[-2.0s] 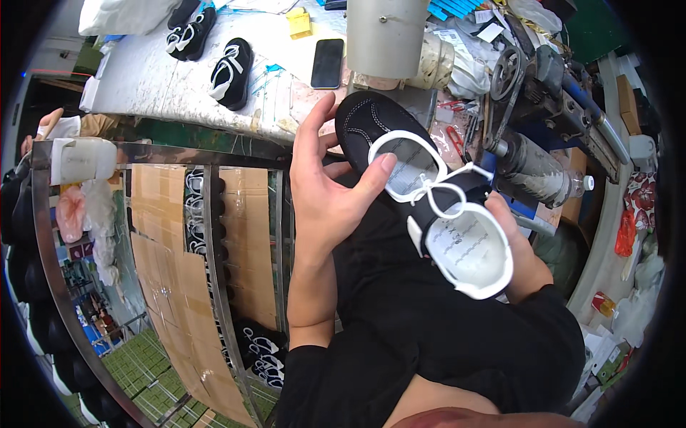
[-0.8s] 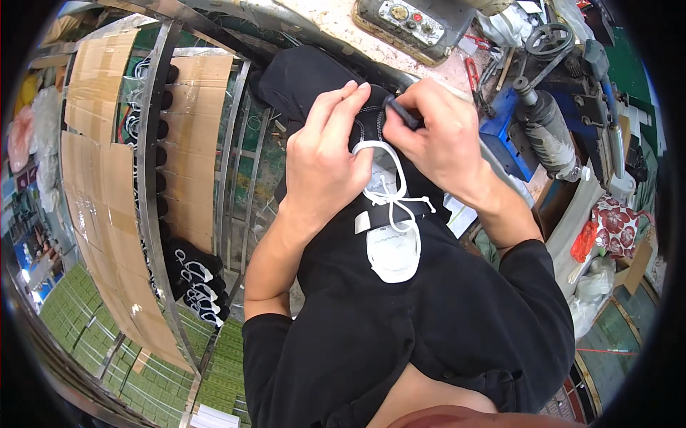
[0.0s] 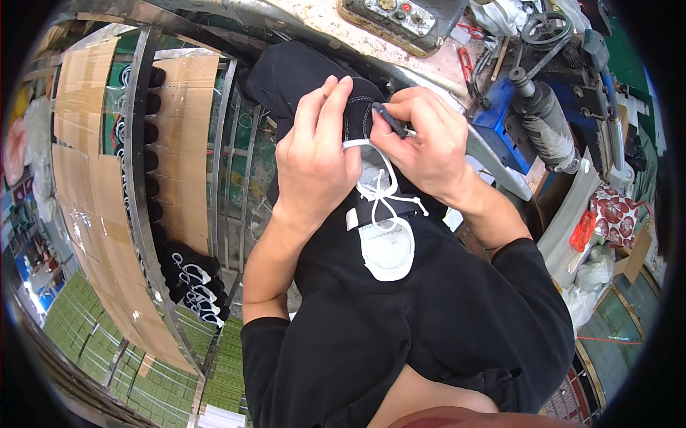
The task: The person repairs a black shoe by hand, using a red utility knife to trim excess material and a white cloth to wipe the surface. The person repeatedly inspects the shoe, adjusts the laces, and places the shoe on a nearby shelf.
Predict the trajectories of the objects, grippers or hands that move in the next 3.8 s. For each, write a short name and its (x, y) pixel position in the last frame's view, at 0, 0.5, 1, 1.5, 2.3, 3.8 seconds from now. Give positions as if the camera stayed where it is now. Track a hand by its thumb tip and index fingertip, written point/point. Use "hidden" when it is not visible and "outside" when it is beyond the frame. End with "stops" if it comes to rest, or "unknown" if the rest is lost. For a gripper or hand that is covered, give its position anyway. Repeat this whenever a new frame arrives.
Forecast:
black shoe with white laces: (375, 184) (374, 186) (369, 151) hidden hidden hidden
black shoe with white laces: hidden hidden hidden hidden (201, 269) (344, 120)
small flat dark gray tool: (390, 120) (393, 112) (389, 43) (407, 65) hidden hidden
left hand: (345, 126)/(351, 80) (341, 132)/(349, 80) (338, 188)/(324, 134) outside (214, 263)/(208, 273) (331, 111)/(327, 107)
right hand: (379, 121)/(394, 115) (387, 100)/(399, 94) (407, 30)/(378, 41) (417, 47)/(406, 53) (404, 83)/(395, 78) (364, 109)/(352, 96)

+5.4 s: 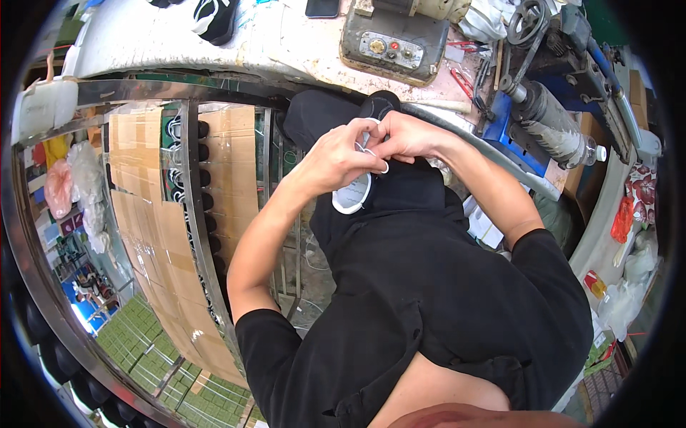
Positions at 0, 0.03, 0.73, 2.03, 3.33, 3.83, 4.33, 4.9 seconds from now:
black shoe with white laces: (362, 160) (362, 161) (366, 152) (388, 63) (463, 69) (455, 68) (460, 75) (417, 85)
left hand: (373, 166)/(378, 159) (371, 165)/(375, 156) (352, 205)/(338, 168) (248, 82)/(277, 44) (339, 37)/(368, 45) (339, 46)/(346, 31) (368, 69)/(342, 17) (345, 144)/(280, 34)
right hand: (370, 155)/(371, 158) (372, 151)/(373, 154) (402, 117)/(415, 102) (490, 82)/(483, 49) (575, 126)/(541, 94) (559, 119)/(542, 82) (542, 142)/(559, 94) (498, 118)/(514, 68)

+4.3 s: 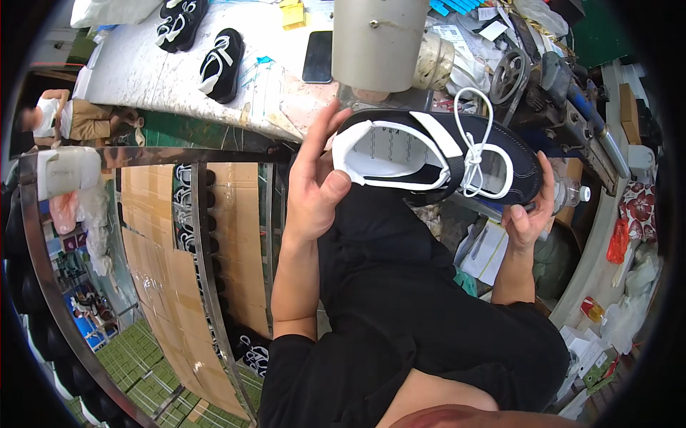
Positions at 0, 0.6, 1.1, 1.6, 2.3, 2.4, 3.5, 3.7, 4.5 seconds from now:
black shoe with white laces: (434, 156) (397, 166) (350, 197) (335, 244) (336, 257) (338, 257) (346, 201) (328, 183) (222, 83)
small flat dark gray tool: hidden hidden hidden (444, 203) (363, 241) (357, 240) (418, 165) (419, 131) hidden
left hand: (345, 176)/(331, 103) (333, 222)/(276, 124) (314, 233)/(263, 175) (305, 265)/(278, 208) (321, 277)/(308, 226) (321, 276)/(308, 226) (293, 276)/(270, 220) (268, 274)/(250, 205) (192, 140)/(230, 110)
right hand: (515, 204)/(537, 150) (476, 182)/(493, 132) (431, 196)/(431, 151) (435, 214)/(428, 195) (359, 245)/(358, 236) (355, 246)/(354, 238) (422, 148)/(395, 146) (420, 126)/(395, 139) (402, 155)/(398, 168)

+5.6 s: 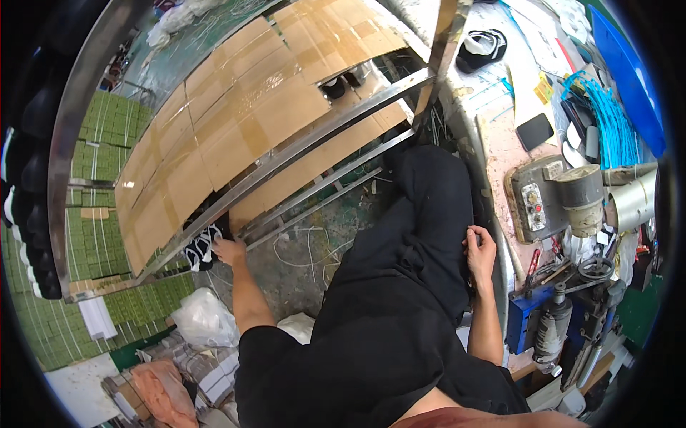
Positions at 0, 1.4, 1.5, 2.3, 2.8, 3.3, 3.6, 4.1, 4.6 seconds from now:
black shoe with white laces: (214, 238) (474, 240) (488, 240) (552, 229) (558, 234) (563, 234) (554, 236) (561, 253) (550, 231)
left hand: (236, 238)/(217, 239) (414, 253)/(427, 254) (437, 255)/(450, 245) (539, 229)/(537, 184) (527, 227)/(536, 179) (533, 182)/(535, 156) (540, 174)/(541, 163) (572, 183)/(570, 183) (551, 150)/(544, 164)
right hand: (470, 230)/(468, 229) (535, 245)/(510, 229) (543, 249)/(521, 239) (583, 255)/(566, 240) (587, 270)/(576, 253) (591, 286)/(582, 265) (577, 294)/(571, 265) (569, 318)/(560, 294) (568, 294)/(553, 271)

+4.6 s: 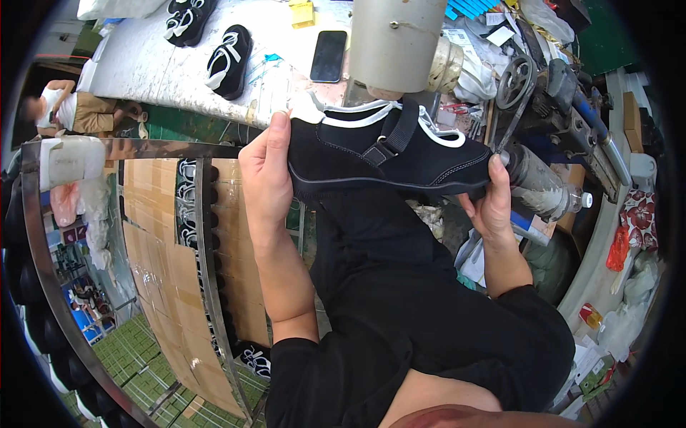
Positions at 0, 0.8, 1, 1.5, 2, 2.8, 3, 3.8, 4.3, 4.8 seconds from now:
black shoe with white laces: (386, 150) (354, 174) (342, 178) (344, 173) (340, 199) (332, 200) (289, 150) hidden hidden hidden
black shoe with white laces: hidden hidden hidden hidden hidden hidden hidden (260, 362) (266, 353) (287, 278)
left hand: (277, 117)/(306, 116) (249, 227)/(282, 194) (237, 236)/(267, 203) (281, 247)/(265, 202) (324, 257)/(260, 229) (306, 262)/(290, 221) (269, 211)/(284, 181) (279, 308)/(270, 313) (280, 351)/(274, 358) (326, 294)/(313, 297)
right hand: (497, 155)/(459, 151) (428, 143)/(415, 112) (418, 120)/(399, 116) (411, 118)/(387, 108) (406, 156)/(395, 117) (392, 149)/(382, 128) (391, 144)/(386, 126) (391, 177)/(389, 179) (388, 182)/(389, 183) (331, 249)/(323, 239)

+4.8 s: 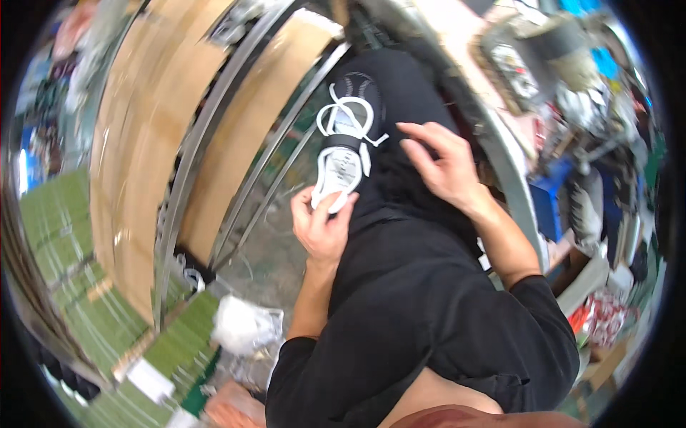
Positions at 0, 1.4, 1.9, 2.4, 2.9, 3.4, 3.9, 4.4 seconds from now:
black shoe with white laces: (346, 144) (476, 130) (479, 124) (472, 120) (472, 120) (453, 130) (579, 83) (614, 64)
left hand: (350, 201)/(336, 196) (427, 123)/(426, 118) (439, 131)/(442, 137) (441, 127)/(449, 122) (444, 137)/(454, 136) (398, 189)/(394, 135) (486, 106)/(452, 12) (544, 31)/outside
right hand: (411, 143)/(408, 128) (458, 150)/(458, 140) (456, 133)/(450, 136) (447, 128)/(442, 130) (455, 138)/(452, 138) (467, 116)/(475, 119) (546, 134)/(559, 104) (563, 127)/(577, 107)

